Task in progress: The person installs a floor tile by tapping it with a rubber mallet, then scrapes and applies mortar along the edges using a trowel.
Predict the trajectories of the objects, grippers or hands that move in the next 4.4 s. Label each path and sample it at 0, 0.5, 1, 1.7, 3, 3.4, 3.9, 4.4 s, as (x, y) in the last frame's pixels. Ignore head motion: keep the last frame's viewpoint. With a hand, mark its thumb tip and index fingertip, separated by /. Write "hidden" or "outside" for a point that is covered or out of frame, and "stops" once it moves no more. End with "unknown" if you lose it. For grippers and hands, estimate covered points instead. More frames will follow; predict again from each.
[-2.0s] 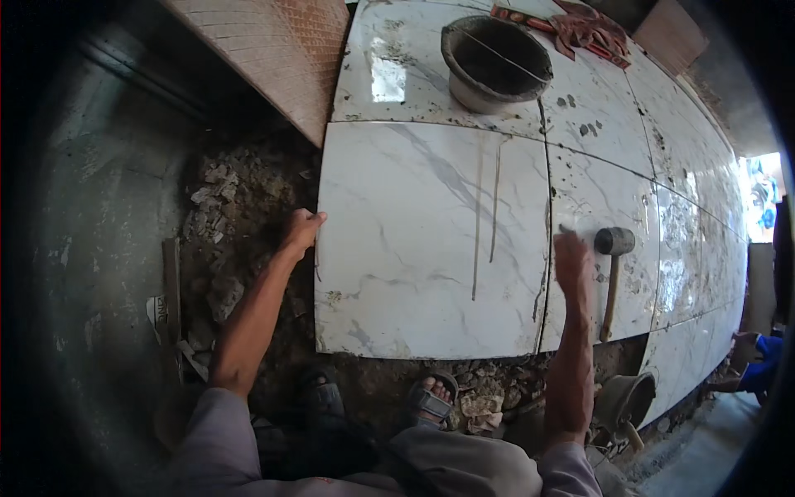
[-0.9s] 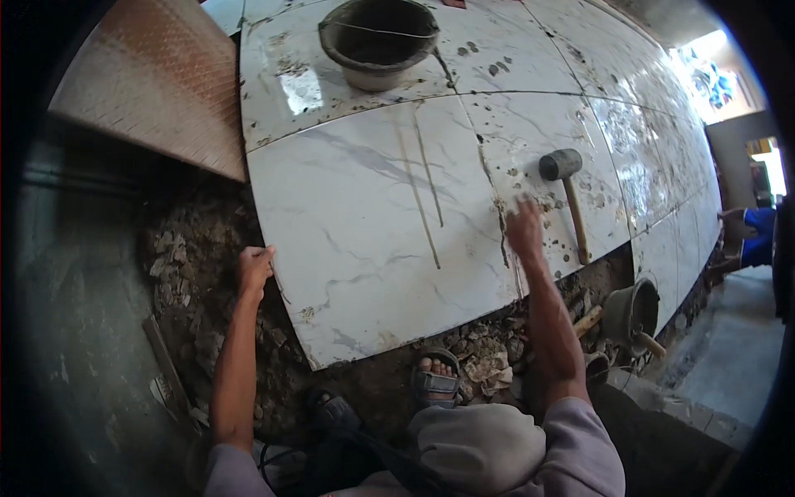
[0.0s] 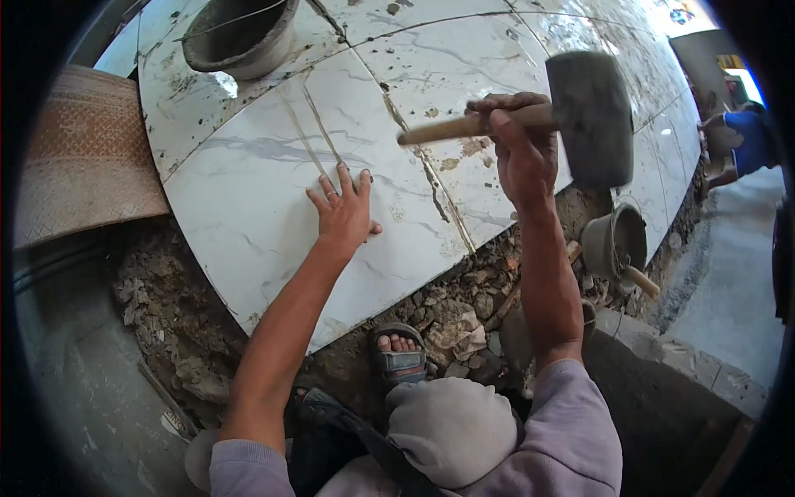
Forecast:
rubber mallet with wooden handle: (553, 118) (458, 120) (419, 68) (353, 30) (387, 112) (438, 218) (433, 255) (441, 273)
left hand: (376, 227)/(362, 173) (377, 227)/(363, 172) (383, 224)/(371, 170) (378, 228)/(365, 173) (379, 227)/(363, 172) (372, 224)/(349, 167) (357, 222)/(346, 165) (362, 220)/(351, 163)
right hand: (499, 116)/(510, 104) (409, 125)/(412, 112) (392, 81)/(398, 73) (356, 51)/(374, 52) (403, 153)/(421, 153) (428, 252)/(447, 245) (421, 288)/(438, 282) (430, 299)/(444, 290)

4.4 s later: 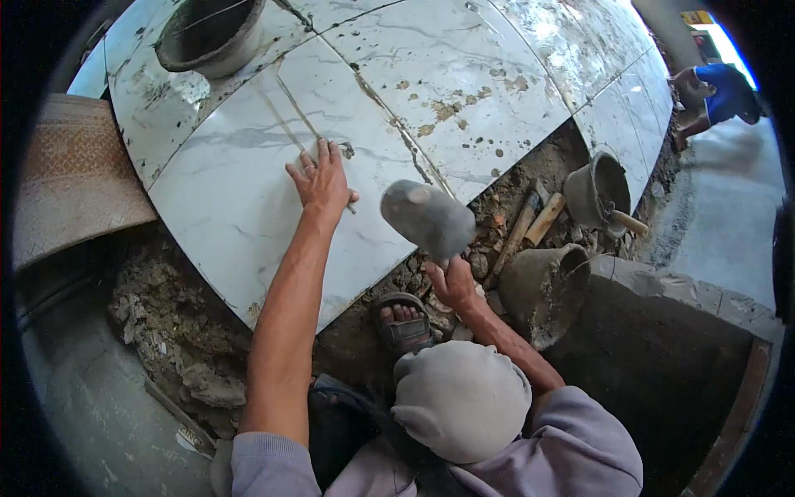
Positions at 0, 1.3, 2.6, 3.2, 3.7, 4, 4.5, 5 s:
rubber mallet with wooden handle: (432, 230) (395, 266) (435, 235) (404, 227) (395, 242) (403, 235) (548, 207) (463, 203)
right hand: (425, 263)/(437, 255) (414, 295)/(426, 281) (430, 264)/(439, 248) (422, 266)/(434, 259) (415, 276)/(425, 265) (417, 270)/(423, 256) (479, 185)/(490, 199) (431, 194)/(431, 190)

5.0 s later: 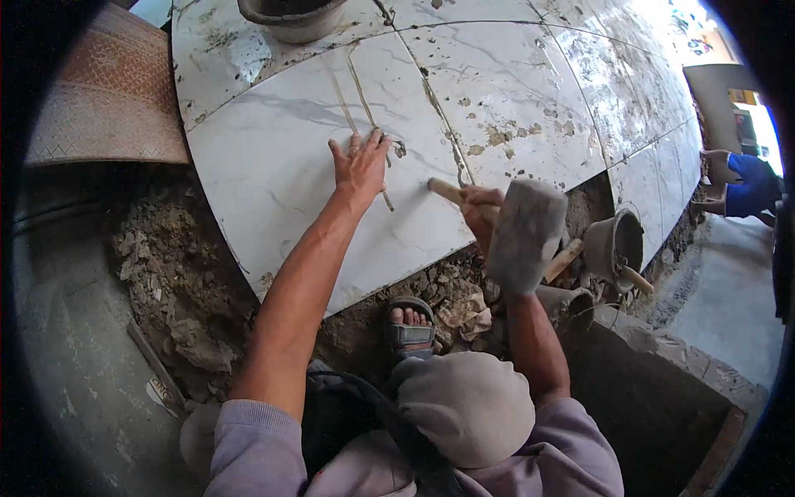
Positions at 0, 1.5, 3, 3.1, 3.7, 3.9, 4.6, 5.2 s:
rubber mallet with wooden handle: (507, 225) (473, 35) outside outside (523, 60) (587, 99) (526, 163) (570, 130)
left hand: (378, 185)/(385, 136) (367, 182)/(344, 134) (352, 171)/(327, 119) (354, 171)/(329, 119) (343, 170)/(321, 119) (336, 167)/(314, 116) (370, 174)/(367, 118) (380, 179)/(379, 122)
right hand: (480, 210)/(481, 205) (437, 50)/(437, 55) (411, 28)/(409, 33) (412, 30)/(412, 35) (477, 86)/(475, 93) (505, 102)/(498, 107) (475, 151)/(486, 152) (542, 136)/(548, 142)

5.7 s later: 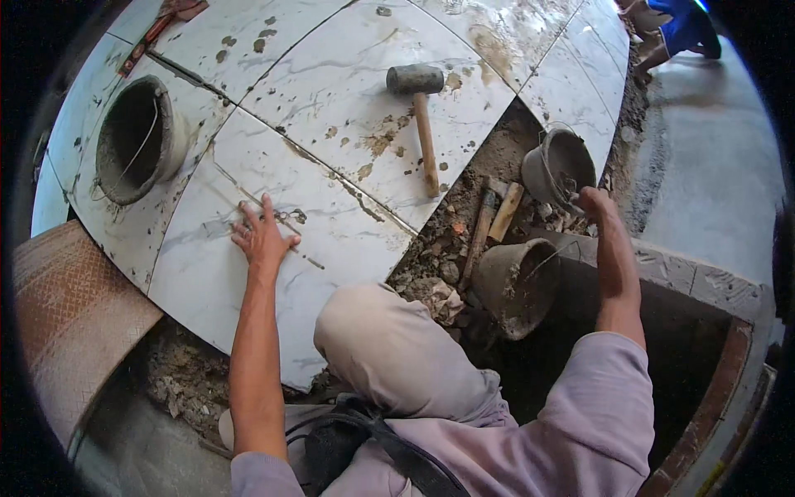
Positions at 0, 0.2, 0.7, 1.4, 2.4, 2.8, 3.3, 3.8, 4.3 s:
pointed steel trowel with wooden handle: (576, 198) (565, 189) (571, 214) (277, 172) (250, 131) (237, 146) (232, 150) (268, 165) (321, 195)
left hand: (295, 240)/(264, 194) (278, 246)/(247, 201) (296, 237)/(262, 195) (299, 236)/(264, 195) (299, 231)/(268, 192) (301, 233)/(266, 195) (300, 238)/(265, 200) (298, 240)/(266, 200) unknown
right hand: (576, 194)/(583, 192) (574, 196)/(578, 195) (579, 230)/(580, 230) (320, 195)/(324, 175) (283, 162)/(285, 155) (276, 157)/(283, 152) (276, 161)/(278, 157) (320, 184)/(315, 172) (370, 218)/(358, 199)

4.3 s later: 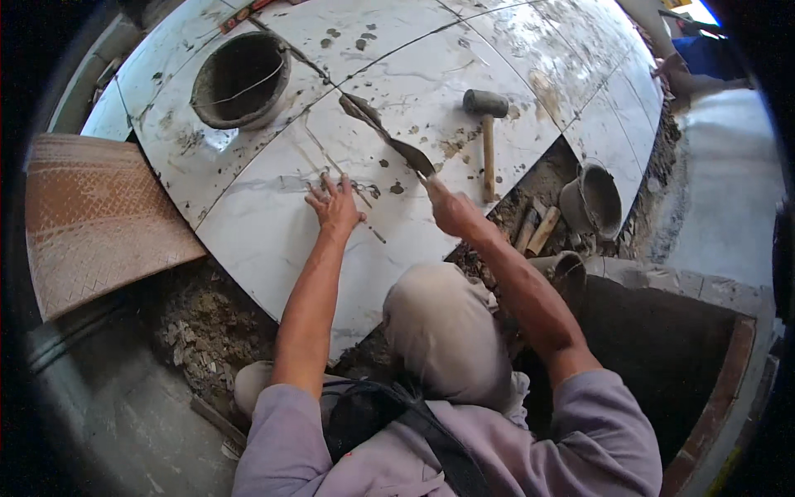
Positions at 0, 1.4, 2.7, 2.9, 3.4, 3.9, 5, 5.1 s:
pointed steel trowel with wooden handle: (419, 165) (464, 218) (482, 234) (499, 253) (394, 102) (367, 110) (489, 254) (494, 258)
right hand: (442, 206)/(433, 188) (481, 270)/(479, 237) (501, 285)/(499, 255) (520, 303)/(517, 272) (409, 139)/(403, 127) (387, 140)/(386, 134) (504, 305)/(509, 273) (510, 310)/(516, 283)

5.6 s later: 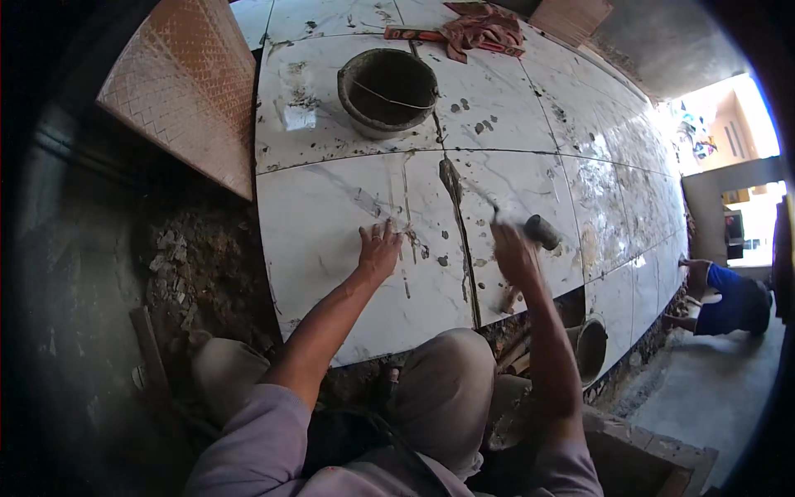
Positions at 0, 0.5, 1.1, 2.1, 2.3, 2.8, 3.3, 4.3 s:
pointed steel trowel with wooden handle: (494, 211) (452, 148) (408, 145) (299, 160) (289, 168) (295, 167) (371, 154) (474, 174)
left hand: (392, 272)/(400, 235) (389, 274)/(395, 239) (391, 260)/(397, 242) (307, 275)/(293, 238) (307, 279)/(290, 239) (296, 269)/(290, 243) (296, 272)/(288, 242) (301, 262)/(292, 236)
right hand: (503, 250)/(501, 231) (462, 167)/(462, 163) (416, 152)/(418, 151) (343, 168)/(337, 160) (326, 177)/(320, 170) (339, 177)/(326, 170) (408, 167)/(393, 157) (536, 202)/(516, 183)

